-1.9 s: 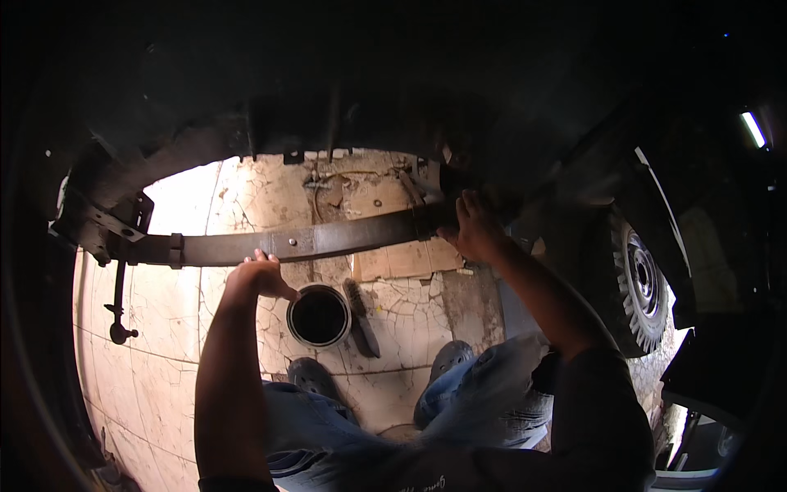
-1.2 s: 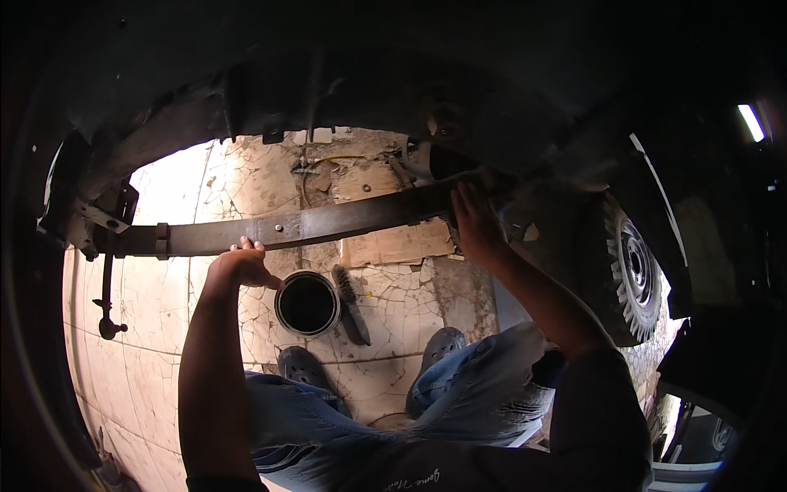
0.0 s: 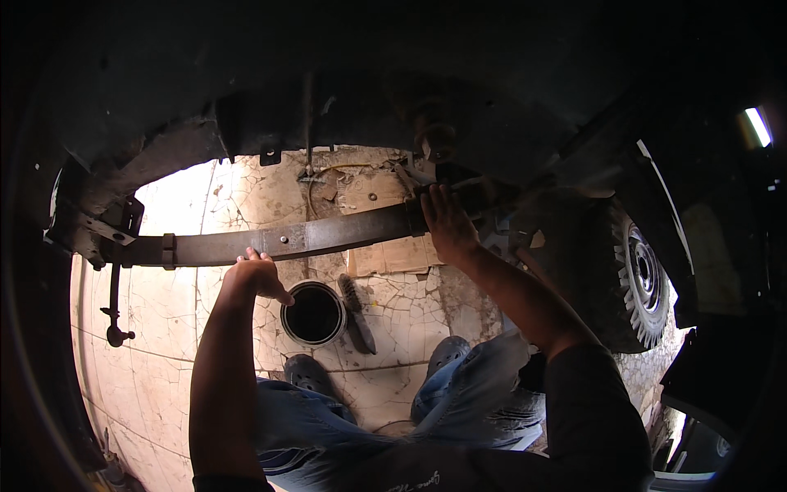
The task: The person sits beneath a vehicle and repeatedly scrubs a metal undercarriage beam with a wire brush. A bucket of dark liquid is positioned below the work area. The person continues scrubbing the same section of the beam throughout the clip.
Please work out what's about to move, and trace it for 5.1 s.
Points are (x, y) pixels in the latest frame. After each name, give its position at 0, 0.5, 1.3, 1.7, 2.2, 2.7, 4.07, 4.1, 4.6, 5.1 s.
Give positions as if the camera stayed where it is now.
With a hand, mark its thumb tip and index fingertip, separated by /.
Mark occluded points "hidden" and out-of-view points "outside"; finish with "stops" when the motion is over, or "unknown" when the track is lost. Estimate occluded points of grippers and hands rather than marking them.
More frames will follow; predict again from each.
right hand: (439, 235)/(429, 196) (439, 237)/(431, 193) (441, 232)/(432, 188) (439, 226)/(431, 191) (445, 227)/(439, 189) (434, 235)/(428, 187) (442, 239)/(434, 196) (442, 235)/(434, 194) (440, 226)/(435, 198) (438, 219)/(431, 191)

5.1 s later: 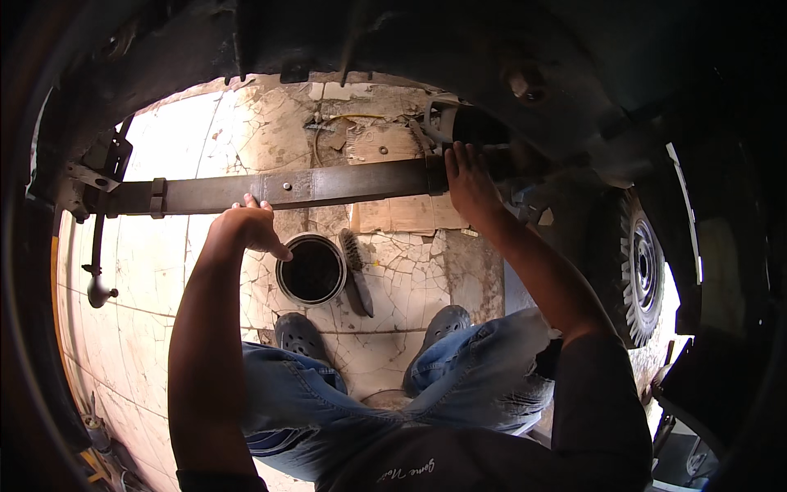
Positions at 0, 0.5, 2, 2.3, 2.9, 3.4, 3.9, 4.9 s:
right hand: (455, 180)/(452, 150) (457, 182)/(452, 150) (459, 195)/(452, 157) (458, 205)/(450, 160) (459, 201)/(451, 158) (459, 197)/(451, 156) stops

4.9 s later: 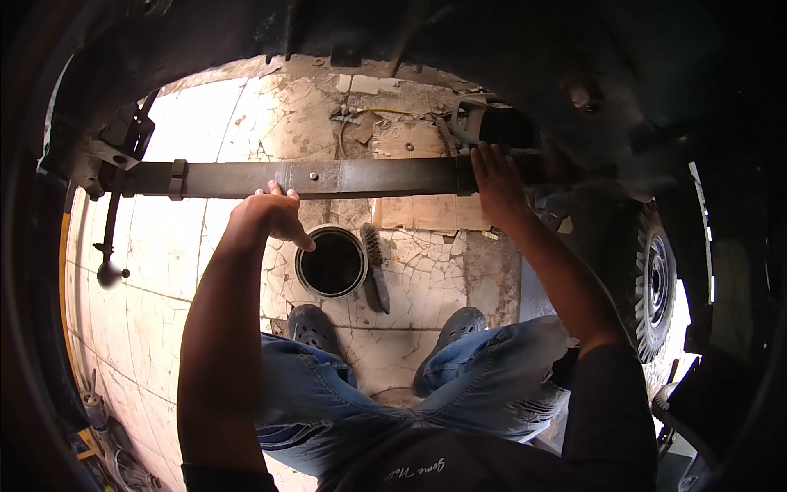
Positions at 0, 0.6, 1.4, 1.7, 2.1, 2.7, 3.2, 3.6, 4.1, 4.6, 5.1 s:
dark piece of sandpaper: (473, 175) (478, 183) (475, 175) (476, 177) (476, 190) (472, 180) (477, 184) (473, 179) (480, 189) (480, 183) (474, 178)
left hand: (312, 252)/(289, 191) (314, 250)/(290, 191) (315, 253)/(287, 192) (314, 253)/(285, 193) (315, 250)/(284, 192) (319, 248)/(289, 196) (320, 245)/(289, 215) (317, 249)/(286, 193) stops

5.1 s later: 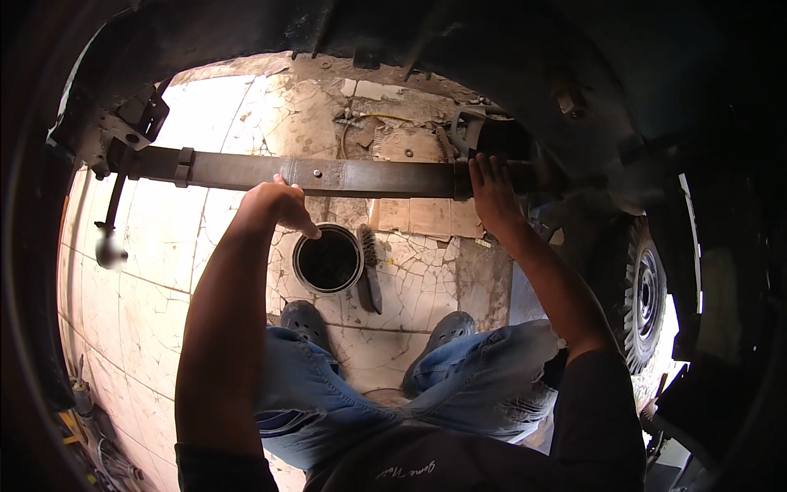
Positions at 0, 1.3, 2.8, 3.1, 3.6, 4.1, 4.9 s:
dark piece of sandpaper: (470, 184) (492, 257) (456, 183) (455, 197) (453, 187) stops
left hand: (318, 238)/(292, 189) (325, 224)/(291, 208) (321, 232)/(299, 193) (316, 233)/(293, 186) (309, 241)/(289, 186) (309, 246)/(292, 184) (307, 244)/(284, 185)
right hand: (480, 190)/(475, 161) (504, 260)/(495, 227) (474, 204)/(458, 156) (473, 213)/(454, 169) (466, 201)/(455, 162) stops

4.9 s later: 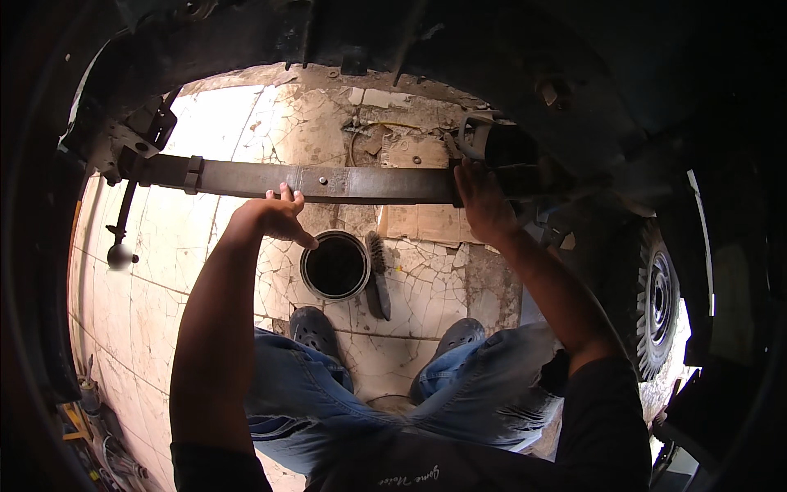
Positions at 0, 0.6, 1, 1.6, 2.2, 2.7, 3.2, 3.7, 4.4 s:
dark piece of sandpaper: (459, 192) (469, 194) (471, 200) (469, 198) (478, 200) (473, 203) (467, 204) (464, 209) (468, 191)
left hand: (313, 251)/(292, 194) (321, 251)/(299, 192) (317, 251)/(298, 192) (314, 252)/(298, 195) (323, 235)/(303, 214) (321, 240)/(302, 194) (319, 241)/(298, 193) (320, 244)/(299, 194) (313, 249)/(298, 192)
right hand: (474, 210)/(462, 165) (483, 213)/(471, 168) (484, 216)/(473, 172) (484, 215)/(474, 173) (495, 214)/(478, 170) (492, 218)/(475, 174) (482, 217)/(471, 176) (477, 228)/(472, 184) (479, 191)/(469, 161)

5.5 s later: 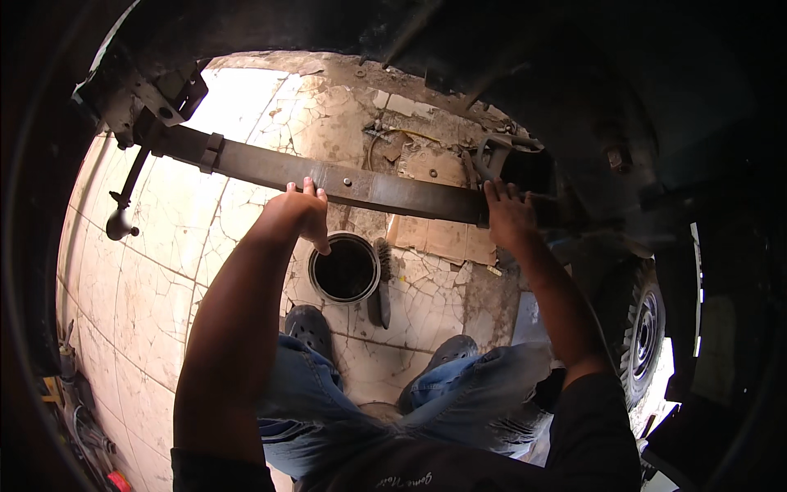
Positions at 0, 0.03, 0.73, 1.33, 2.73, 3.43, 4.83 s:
left hand: (325, 257)/(317, 189) (325, 256)/(318, 188) (331, 250)/(319, 185) (333, 242)/(320, 184) (331, 244)/(320, 184) (333, 243)/(319, 184) (343, 246)/(319, 187)
right hand: (500, 218)/(493, 181) (501, 220)/(494, 184) (495, 208)/(493, 179) (498, 204)/(493, 183) (503, 223)/(497, 189) (499, 212)/(495, 176) (474, 198)/(492, 179)

